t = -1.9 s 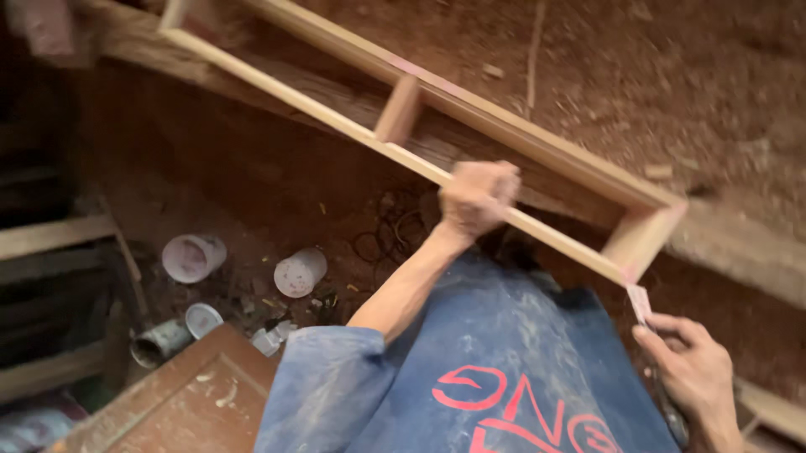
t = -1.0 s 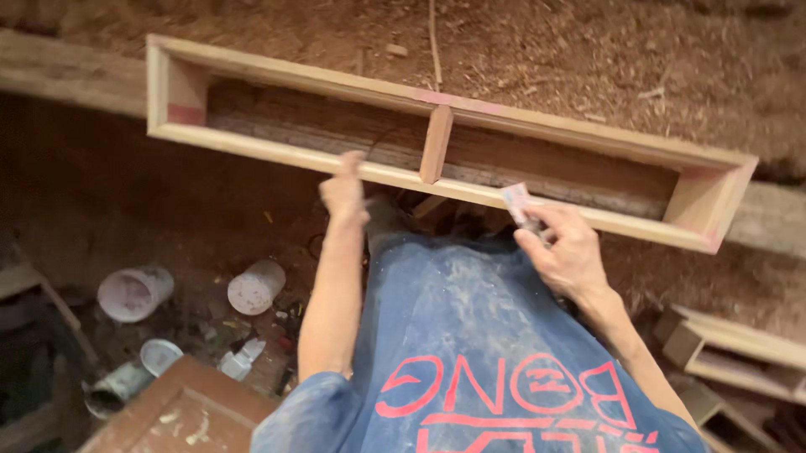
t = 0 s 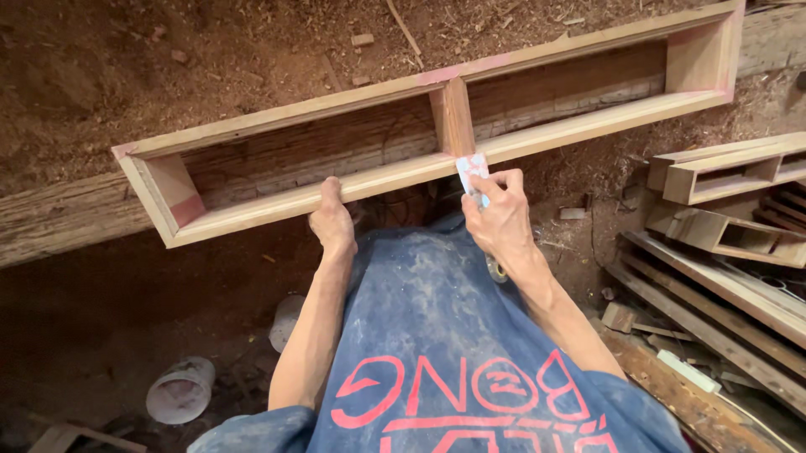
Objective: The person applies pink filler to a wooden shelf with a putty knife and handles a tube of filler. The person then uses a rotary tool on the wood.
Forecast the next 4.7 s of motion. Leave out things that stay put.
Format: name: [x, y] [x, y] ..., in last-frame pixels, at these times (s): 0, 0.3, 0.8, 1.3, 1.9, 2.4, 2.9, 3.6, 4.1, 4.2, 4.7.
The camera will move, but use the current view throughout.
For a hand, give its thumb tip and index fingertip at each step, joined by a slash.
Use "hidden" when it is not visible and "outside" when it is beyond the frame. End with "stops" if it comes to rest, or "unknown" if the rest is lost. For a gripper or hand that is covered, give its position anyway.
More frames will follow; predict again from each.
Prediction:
long wooden shelf frame with center divider: [455, 118] [453, 120] [450, 121] [473, 119] [463, 119] [459, 119] [456, 120] [457, 119] [458, 117] [458, 116] [454, 121]
putty knife with gray handle: [481, 205] [516, 201] [540, 180] [510, 192] [568, 176] [529, 191] [515, 191] [496, 195] [491, 194] [491, 193] [498, 200]
left hand: [332, 181]/[348, 196] [333, 181]/[345, 189] [359, 183]/[366, 192] [507, 237]/[491, 206] [364, 168]/[352, 155] stops
right hand: [469, 202]/[473, 184] [508, 210]/[510, 188] [525, 181]/[548, 160] [534, 186]/[524, 183] [569, 187]/[572, 166] [533, 188]/[528, 171] [519, 195]/[486, 165] [490, 193]/[477, 155] [487, 192]/[476, 153] [484, 193]/[473, 157] [494, 205]/[485, 175]

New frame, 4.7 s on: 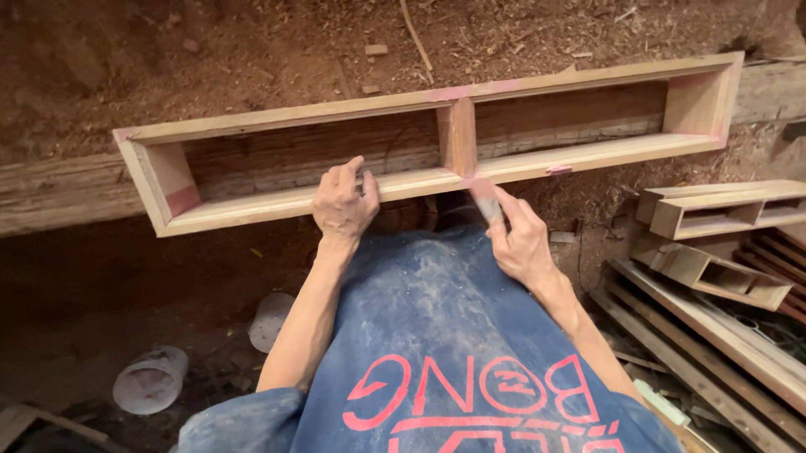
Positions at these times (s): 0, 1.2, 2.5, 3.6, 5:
long wooden shelf frame with center divider: [460, 137] [456, 142] [453, 138] [411, 159] [366, 220]
putty knife with gray handle: [495, 219] [485, 250] [567, 219] [266, 194] [223, 66]
left hand: [366, 173]/[359, 159] [367, 172]/[360, 157] [176, 200]/[132, 233] [196, 203]/[159, 226] [190, 201]/[151, 224]
right hand: [491, 223]/[485, 192] [475, 239]/[472, 214] [560, 198]/[573, 180] [250, 183]/[251, 144] [245, 130]/[239, 131]

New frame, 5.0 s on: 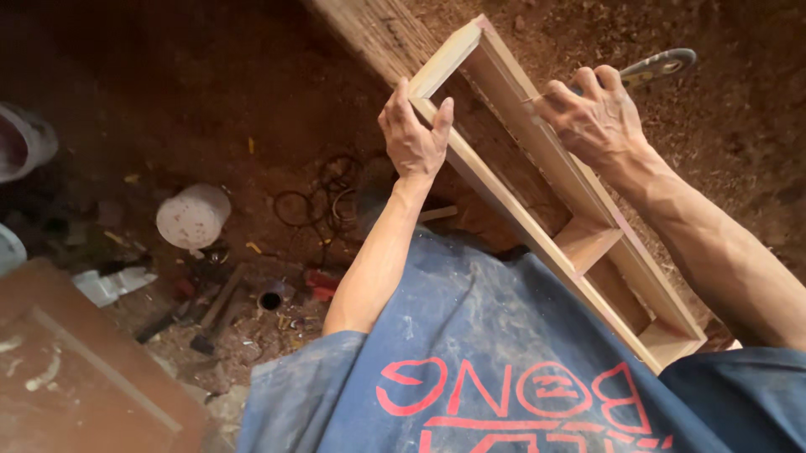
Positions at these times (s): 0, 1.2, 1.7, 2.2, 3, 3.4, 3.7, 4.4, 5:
long wooden shelf frame with center divider: [588, 247] [612, 240] [609, 244] [602, 249] [614, 229] [617, 213] [621, 212] [644, 245] [577, 236]
putty knife with gray handle: [611, 81] [503, 167] [492, 157] [477, 183] [403, 157] [385, 158] [408, 158] [504, 238] [421, 376]
left hand: [450, 101]/[400, 78] [448, 104]/[406, 79] [437, 106]/[397, 84] [435, 107]/[394, 84] [437, 64]/[431, 54] [435, 76]/[429, 63] [433, 80]/[429, 66] [476, 143]/[487, 125] [514, 231]/[512, 212]
right hand: [552, 114]/[541, 108] [503, 147]/[532, 135] [496, 135]/[525, 127] [490, 148]/[501, 142] [394, 136]/[425, 116] [385, 126]/[409, 113] [411, 119]/[432, 114] [521, 195]/[513, 180] [449, 371]/[448, 356]

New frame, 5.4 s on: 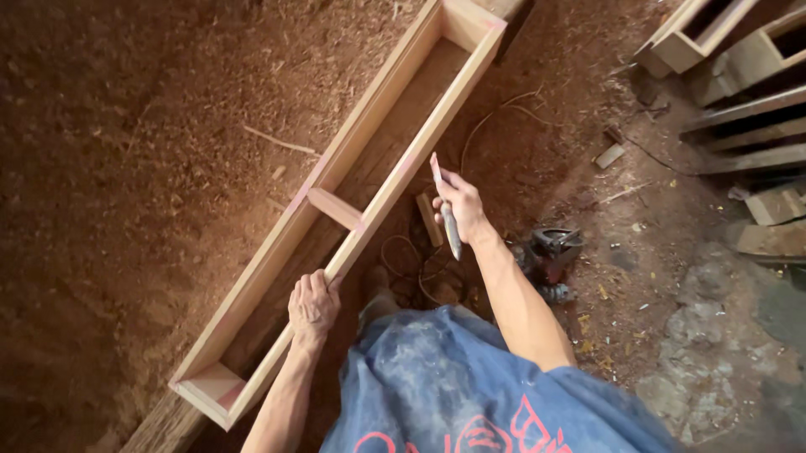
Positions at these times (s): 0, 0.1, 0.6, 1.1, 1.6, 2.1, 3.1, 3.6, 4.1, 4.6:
long wooden shelf frame with center divider: [335, 209] [337, 210] [340, 210] [347, 212] [347, 216] [329, 223] [305, 219] [295, 221] [303, 264] [301, 268]
putty knife with gray handle: [446, 208] [435, 208] [430, 190] [437, 196] [434, 250] [516, 299] [477, 269] [491, 292] [468, 260] [490, 167]
left hand: [338, 278]/[322, 275] [338, 279]/[323, 276] [343, 278]/[327, 273] [347, 283]/[330, 273] [359, 272]/[343, 260] [296, 252]/[291, 263] [294, 253]/[273, 225] [252, 239]/[255, 221] [267, 269]/[265, 258] [259, 272]/[261, 258]
right hand: [440, 184]/[433, 173] [428, 182]/[421, 170] [422, 193]/[420, 169] [419, 182]/[423, 164] [404, 240]/[404, 232] [499, 275]/[498, 267] [462, 250]/[462, 242] [480, 270]/[480, 275] [458, 237]/[466, 227] [477, 149]/[485, 129]

